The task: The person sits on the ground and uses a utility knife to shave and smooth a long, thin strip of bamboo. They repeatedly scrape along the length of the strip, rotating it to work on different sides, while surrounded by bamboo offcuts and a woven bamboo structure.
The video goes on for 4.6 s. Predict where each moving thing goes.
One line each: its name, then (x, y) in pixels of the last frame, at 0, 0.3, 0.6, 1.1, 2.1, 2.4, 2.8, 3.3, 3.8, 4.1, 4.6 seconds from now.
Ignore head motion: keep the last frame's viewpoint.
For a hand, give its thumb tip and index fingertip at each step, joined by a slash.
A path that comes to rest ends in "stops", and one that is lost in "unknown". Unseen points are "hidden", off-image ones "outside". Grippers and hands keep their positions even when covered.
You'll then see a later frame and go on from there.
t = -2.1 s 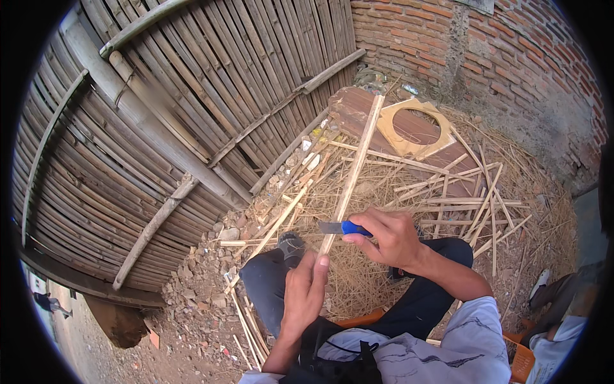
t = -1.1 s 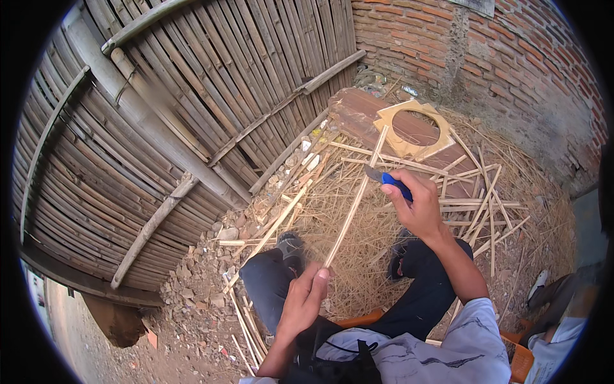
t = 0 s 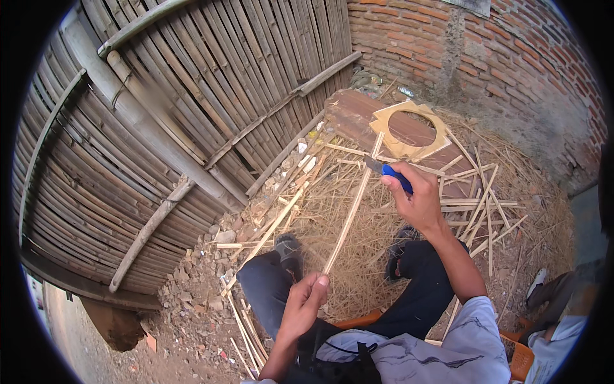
long thin bamboo strip: (329, 266) (323, 256) (328, 249) (328, 248) (331, 254) (344, 250) (343, 250) (332, 243) (332, 242) (331, 244) (324, 272)
blue utility knife: (393, 175) (372, 202) (351, 227) (354, 221) (397, 169) (400, 177) (398, 179) (356, 229) (355, 227) (358, 219) (427, 150)
left hand: (323, 276)/(328, 290) (314, 267)/(323, 284) (319, 262)/(325, 277) (319, 262)/(323, 273) (310, 273)/(318, 298) (319, 271)/(335, 284) (335, 248)/(352, 257) (327, 245)/(341, 246) (329, 245)/(339, 245) (327, 248)/(338, 245) (320, 271)/(332, 272)
right hand: (381, 180)/(389, 172) (362, 209)/(369, 196) (343, 237)/(349, 221) (346, 230)/(355, 217) (381, 174)/(373, 165) (377, 182)/(370, 184) (379, 183)/(372, 180) (348, 241)/(356, 223) (349, 238)/(355, 221) (352, 231)/(360, 215) (411, 149)/(418, 145)

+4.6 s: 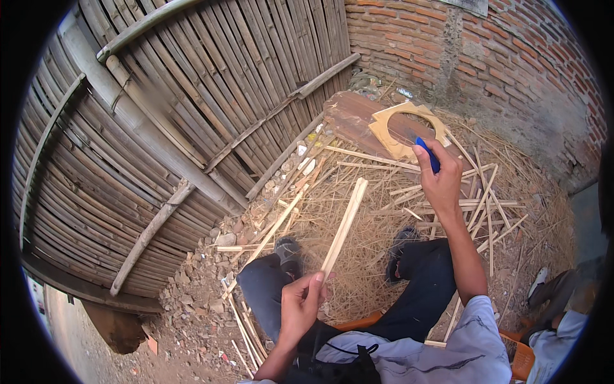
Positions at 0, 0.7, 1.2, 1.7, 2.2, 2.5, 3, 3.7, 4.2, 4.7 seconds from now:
long thin bamboo strip: (323, 275) (327, 250) (328, 249) (321, 256) (326, 251) (330, 272) (328, 252) (322, 251) (321, 251) (235, 225)
blue utility knife: (426, 152) (354, 229) (354, 228) (374, 203) (356, 221) (417, 152) (354, 223) (345, 241) (352, 224) (395, 178)
left hand: (320, 273)/(332, 274) (328, 256)/(327, 244) (331, 256)/(326, 242) (325, 261)/(323, 250) (331, 255)/(326, 242) (331, 272)/(329, 261) (326, 258)/(334, 253) (335, 254)/(325, 241) (332, 253)/(322, 238) (237, 231)/(230, 218)
right hand: (410, 151)/(417, 147) (347, 240)/(354, 225) (347, 239)/(353, 225) (366, 210)/(374, 197) (349, 231)/(357, 217) (399, 157)/(406, 155) (346, 233)/(355, 219) (340, 251)/(345, 235) (348, 230)/(354, 217) (391, 188)/(397, 176)

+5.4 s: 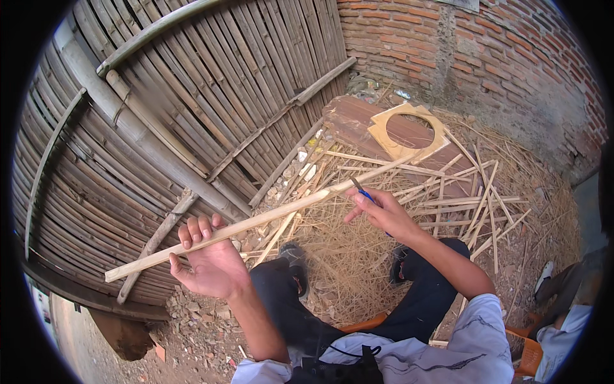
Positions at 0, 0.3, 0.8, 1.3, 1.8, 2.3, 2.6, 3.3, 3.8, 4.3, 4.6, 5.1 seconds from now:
long thin bamboo strip: (288, 208) (320, 205) (363, 188) (341, 215) (348, 215) (350, 224) (331, 219) (340, 225) (335, 234) (333, 224) (334, 224) (319, 229)
blue utility knife: (367, 197) (397, 187) (420, 169) (389, 191) (394, 194) (383, 202) (365, 220) (369, 208) (362, 219) (347, 241) (348, 239) (396, 182)
left hand: (169, 256)/(186, 249) (200, 263)/(216, 254) (319, 280)/(314, 253) (328, 238)/(332, 217) (318, 248)/(344, 252) (340, 250)/(332, 231) (327, 248)/(331, 241) (335, 257)/(335, 246) (330, 263)/(331, 252) (334, 260)/(324, 242) (334, 259)/(322, 241) (306, 268)/(294, 253)
right hand: (356, 196)/(348, 195) (386, 167)/(376, 172) (403, 155)/(398, 154) (369, 186)/(365, 185) (365, 205)/(361, 194) (355, 216)/(354, 206) (354, 230)/(359, 216) (359, 217)/(366, 202) (354, 228)/(361, 214) (343, 252)/(346, 236) (343, 249)/(349, 234) (386, 184)/(393, 177)

